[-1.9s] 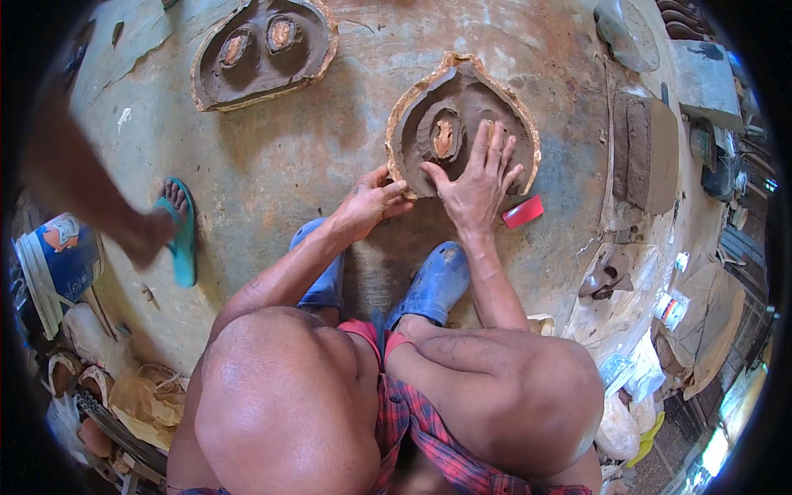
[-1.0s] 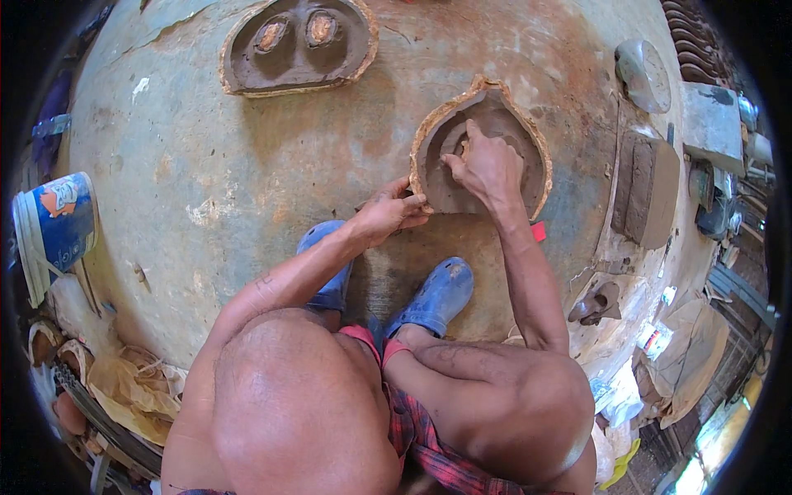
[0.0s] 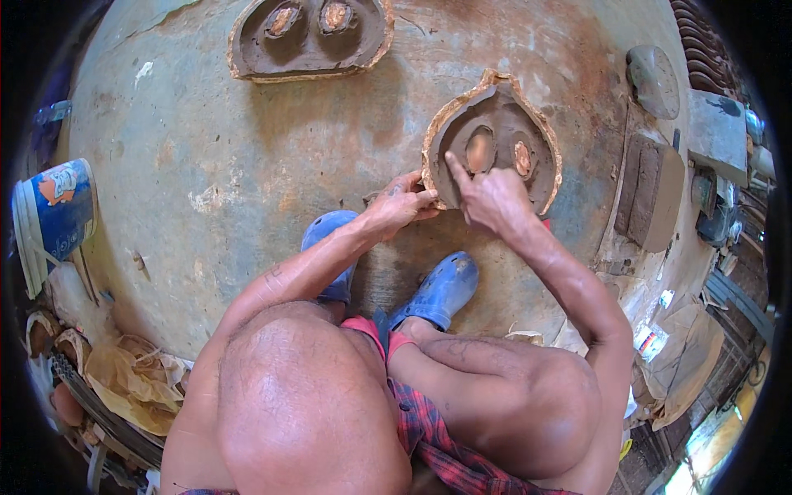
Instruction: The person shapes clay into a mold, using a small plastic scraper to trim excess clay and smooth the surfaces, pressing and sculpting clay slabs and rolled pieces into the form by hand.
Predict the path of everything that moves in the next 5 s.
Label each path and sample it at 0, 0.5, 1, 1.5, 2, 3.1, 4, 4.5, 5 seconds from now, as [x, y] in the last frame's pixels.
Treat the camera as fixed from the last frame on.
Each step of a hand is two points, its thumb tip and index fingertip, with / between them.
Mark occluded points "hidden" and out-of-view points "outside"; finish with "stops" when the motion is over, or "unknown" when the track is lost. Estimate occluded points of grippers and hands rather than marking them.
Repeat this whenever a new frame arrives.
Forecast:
left hand: [440, 190]/[445, 179] [434, 189]/[439, 181] [434, 190]/[440, 183] [432, 191]/[438, 182] [433, 189]/[438, 181] [408, 230]/[411, 171] [413, 125]/[431, 118] [565, 138]/[556, 118] [642, 185]/[629, 88]
right hand: [475, 196]/[456, 150] [496, 168]/[475, 123] [502, 174]/[496, 119] [468, 221]/[493, 178] [472, 182]/[524, 129] [412, 248]/[424, 201] [582, 214]/[586, 204] [609, 198]/[617, 188] [633, 210]/[636, 126]

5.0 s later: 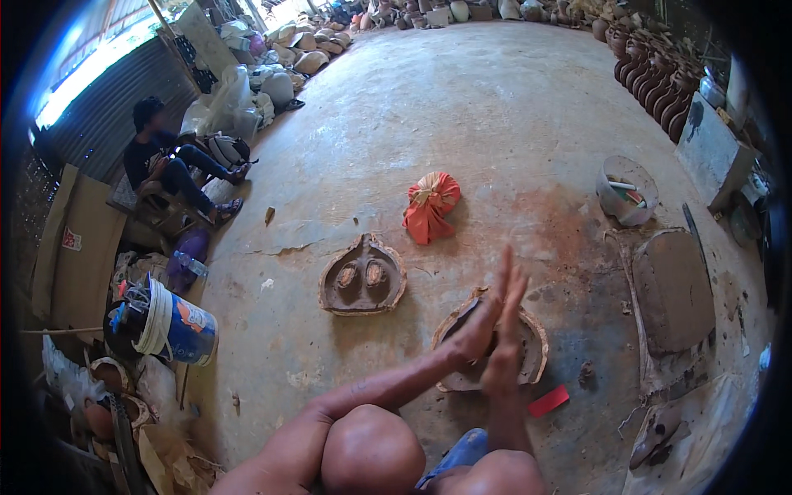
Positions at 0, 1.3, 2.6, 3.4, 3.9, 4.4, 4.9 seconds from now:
clay piece rolled into a coil: hidden [515, 342] [536, 333] [528, 325] [528, 331] [535, 347] [533, 358]
left hand: [510, 307]/[506, 250] [474, 298]/[529, 290] [443, 310]/[446, 306] [455, 316]/[460, 316] stops
right hand: [503, 326]/[535, 268] [507, 319]/[551, 291] [545, 339]/[541, 322] [532, 331]/[520, 321] [533, 339]/[527, 325] [539, 354]/[535, 342] [530, 368]/[537, 353]

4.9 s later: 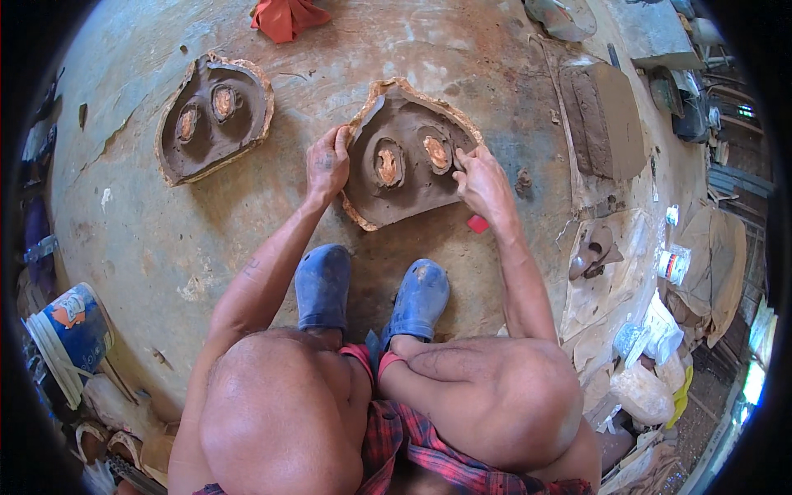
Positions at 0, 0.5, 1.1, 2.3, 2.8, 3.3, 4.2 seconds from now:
clay piece rolled into a coil: [457, 165] [452, 177] [447, 182] [423, 156] hidden hidden hidden
left hand: [344, 128]/[347, 127] [342, 128]/[339, 123] [458, 201]/[433, 188] [408, 159]/[413, 150] [339, 111]/[338, 101] [348, 121]/[342, 111] [354, 123]/[342, 111]
right hand: [456, 177]/[459, 158] [446, 186]/[457, 174] [461, 172]/[468, 116] [424, 172]/[459, 138] [415, 159]/[453, 133] [410, 147]/[446, 125] [415, 120]/[463, 106]

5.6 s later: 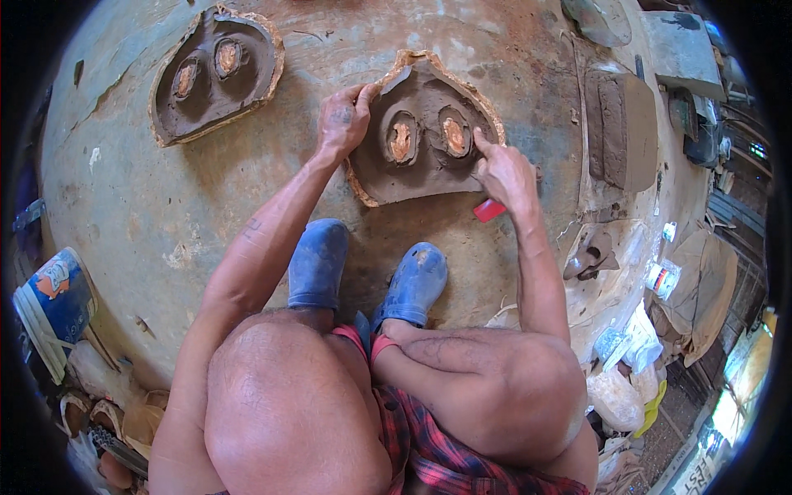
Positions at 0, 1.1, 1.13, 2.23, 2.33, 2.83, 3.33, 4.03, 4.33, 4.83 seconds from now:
small lump of scrap clay: [535, 174] [535, 174] [535, 174] [535, 174] [535, 174] [535, 174] [535, 174] [535, 174] [535, 174] [512, 169]
left hand: [372, 85]/[371, 86] [377, 84]/[376, 83] [377, 84]/[376, 84] [380, 84]/[377, 84] [378, 83]/[375, 83] [372, 82]/[371, 82] [373, 81]/[370, 82] [366, 83]/[362, 84] [371, 83]/[367, 84] [359, 90]/[356, 93]
right hand: [486, 159]/[476, 130] [432, 132]/[445, 100] [431, 136]/[445, 102] [458, 197]/[462, 171] [470, 173]/[490, 163] [439, 171]/[490, 126] [457, 169]/[506, 109] [463, 163]/[496, 98] [554, 164]/[557, 172] [532, 164]/[544, 156]

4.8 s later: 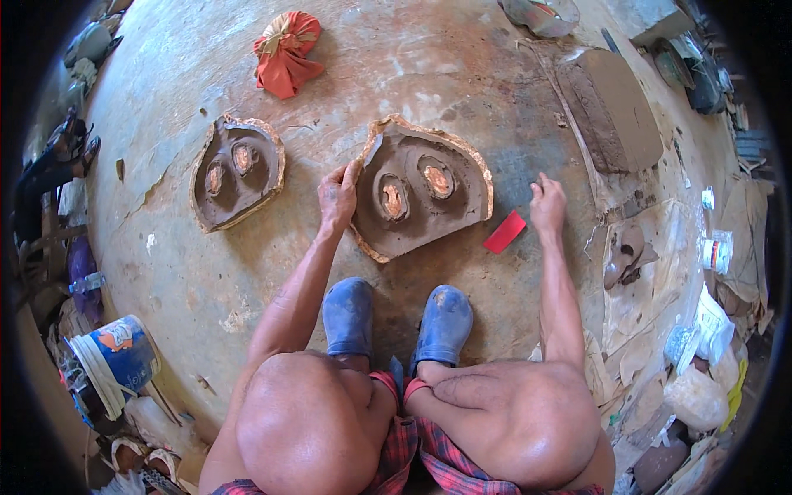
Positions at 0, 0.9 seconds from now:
small lump of scrap clay: [505, 194] [425, 202]
left hand: [355, 164]/[356, 167] [420, 167]/[409, 135]
right hand: [534, 184]/[543, 172] [416, 211]/[410, 187]

